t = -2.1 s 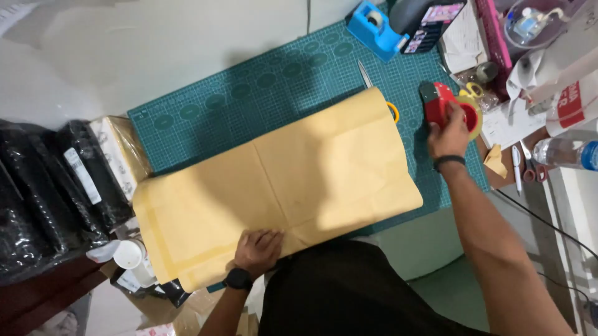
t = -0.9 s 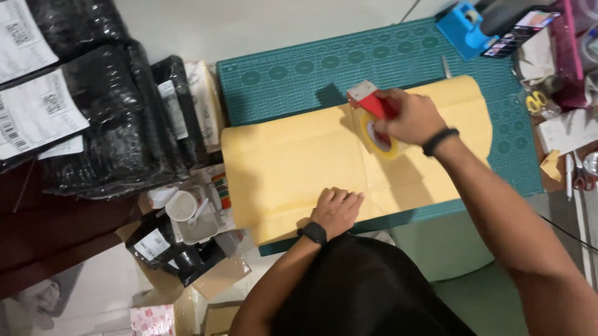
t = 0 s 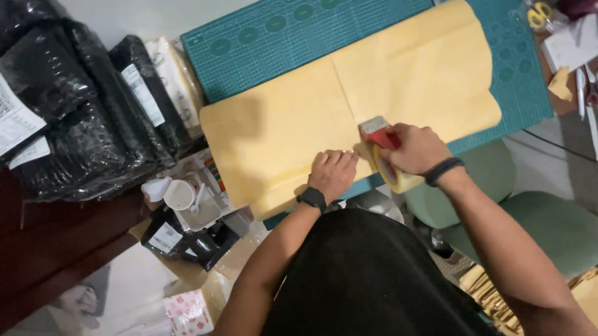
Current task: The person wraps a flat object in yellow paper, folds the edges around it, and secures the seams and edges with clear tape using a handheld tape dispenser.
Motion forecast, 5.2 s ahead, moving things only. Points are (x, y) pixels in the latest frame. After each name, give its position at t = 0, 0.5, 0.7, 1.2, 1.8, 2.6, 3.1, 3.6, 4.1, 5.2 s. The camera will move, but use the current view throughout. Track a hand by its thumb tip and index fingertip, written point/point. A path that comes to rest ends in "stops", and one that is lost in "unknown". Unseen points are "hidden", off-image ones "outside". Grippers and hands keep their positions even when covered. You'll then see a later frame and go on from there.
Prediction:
red handheld tape dispenser: (386, 154) (390, 90) (366, 72) (357, 51) (343, 77) (372, 136) (372, 132) (383, 151) (392, 165) (397, 170)
left hand: (353, 162)/(356, 156) (350, 164)/(356, 153) (348, 160)/(355, 154) (351, 164)/(355, 158) (340, 155)/(342, 159) (352, 160)/(350, 161) (349, 111)/(359, 100) (347, 113)/(357, 99) (360, 180)/(372, 170) (360, 168)/(366, 152)
right hand: (377, 153)/(389, 135) (393, 79)/(390, 61) (362, 60)/(362, 44) (330, 42)/(349, 37) (327, 66)/(339, 58) (363, 145)/(371, 125) (359, 140)/(372, 124) (375, 161)/(382, 147) (384, 178)/(392, 159) (389, 191)/(400, 165)

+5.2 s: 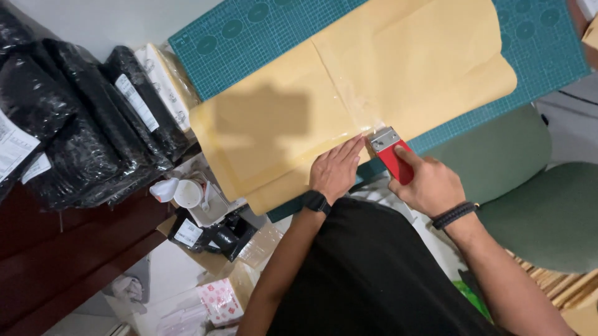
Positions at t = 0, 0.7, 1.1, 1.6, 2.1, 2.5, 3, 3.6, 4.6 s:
red handheld tape dispenser: (394, 157) (397, 169) (398, 174) (418, 190) (416, 205) (391, 194) (372, 181) (378, 161) (355, 128)
left hand: (358, 156)/(364, 139) (357, 156)/(364, 138) (358, 159)/(362, 142) (386, 150)/(400, 121) (398, 166)/(402, 168) (372, 151)/(365, 164) (355, 137)/(355, 146) (305, 23)/(299, 32) (320, 17)/outside
right hand: (386, 180)/(399, 151) (391, 192)/(401, 164) (395, 193)/(399, 169) (412, 203)/(415, 185) (418, 229)/(423, 195) (395, 217)/(396, 186) (377, 206)/(379, 172) (370, 191)/(384, 153) (346, 149)/(361, 128)

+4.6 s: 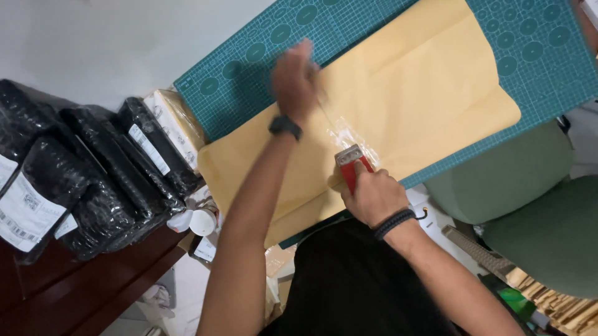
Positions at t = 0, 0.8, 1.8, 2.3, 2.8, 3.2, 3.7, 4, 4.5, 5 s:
red handheld tape dispenser: (353, 170) (388, 226) (522, 190) (554, 76) (551, 81) stops
yellow paper-wrapped package: (355, 123) (355, 135) (344, 136) (356, 127) (356, 120) (352, 117) (351, 120) (350, 116) (350, 121) (354, 120)
left hand: (313, 61)/(308, 43) (358, 112)/(357, 87) (375, 195)/(396, 164) (338, 110)/(339, 86) (319, 73)/(310, 80) (323, 69)/(314, 74) (324, 68)/(319, 66) (325, 66)/(319, 55) (452, 89)/(443, 88) (452, 107)/(430, 106)
right hand: (344, 192)/(360, 167) (380, 243)/(393, 223) (516, 186)/(535, 180) (514, 96)/(519, 78) (490, 38)/(498, 34) (456, 40)/(456, 63) (431, 56)/(437, 70) (426, 59)/(436, 73) (422, 63)/(434, 75) (442, 78)/(443, 75)

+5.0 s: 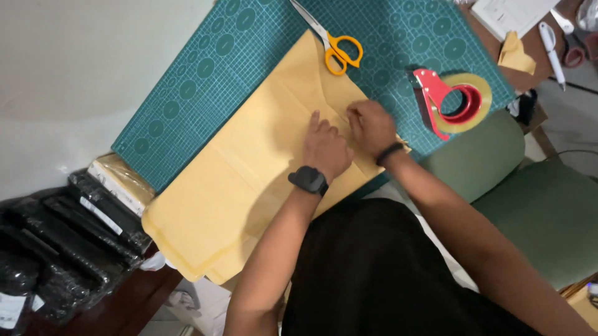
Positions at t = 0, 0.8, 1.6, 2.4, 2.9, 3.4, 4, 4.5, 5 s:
yellow paper-wrapped package: (271, 166) (268, 166) (263, 164) (264, 171) stops
left hand: (350, 148)/(337, 144) (353, 148)/(340, 143) (351, 142)/(344, 145) (355, 141)/(346, 142) (358, 139)/(344, 144) (353, 135)/(347, 146) (355, 142)/(352, 150) (350, 143)/(346, 153) (350, 143)/(347, 151)
right hand: (347, 113)/(348, 109) (378, 157)/(382, 156) (360, 136)/(362, 131) (373, 169)/(352, 151) (363, 162)/(351, 148) (358, 158)/(354, 147) (368, 164)/(362, 152) (370, 152)/(364, 140) (374, 131)/(372, 116)

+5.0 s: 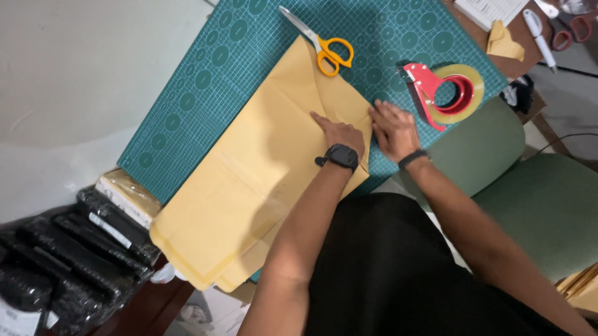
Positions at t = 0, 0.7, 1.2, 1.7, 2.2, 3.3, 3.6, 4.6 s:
yellow paper-wrapped package: (263, 172) (258, 178) (258, 177) (259, 180) (257, 183) stops
large orange-handled scissors: (320, 45) (320, 45) (335, 38) (364, 22) stops
left hand: (349, 137)/(347, 145) (356, 135)/(351, 142) (356, 134)/(353, 142) (356, 135)/(354, 143) (360, 127)/(351, 145) (361, 127)/(346, 125) (359, 128)/(342, 121) (345, 135)/(345, 138)
right hand: (373, 123)/(369, 108) (368, 85)/(367, 78) (344, 68)/(344, 41) (301, 79)/(285, 46) (309, 92)/(302, 88) (300, 98)/(289, 97) (299, 103)/(295, 103) (303, 77)/(289, 69)

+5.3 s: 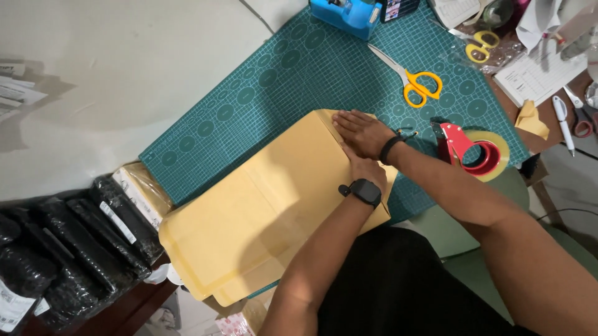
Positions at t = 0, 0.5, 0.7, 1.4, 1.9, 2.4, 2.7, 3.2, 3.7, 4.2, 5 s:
left hand: (377, 171)/(370, 175) (376, 173)/(370, 166) (376, 174)/(374, 175) (377, 174)/(374, 175) (377, 171)/(374, 178) (378, 169)/(377, 173) (374, 159)/(375, 138) (373, 164)/(383, 127) (376, 162)/(387, 127) (375, 162)/(391, 127) (369, 168)/(387, 138)
right hand: (339, 143)/(335, 128) (338, 141)/(333, 125) (356, 136)/(348, 120) (396, 166)/(404, 150) (391, 163)/(403, 151) (389, 159)/(402, 149) (394, 154)/(402, 151) (393, 153)/(405, 149) (394, 152)/(397, 150) (389, 172)/(392, 153) (379, 183)/(378, 177)

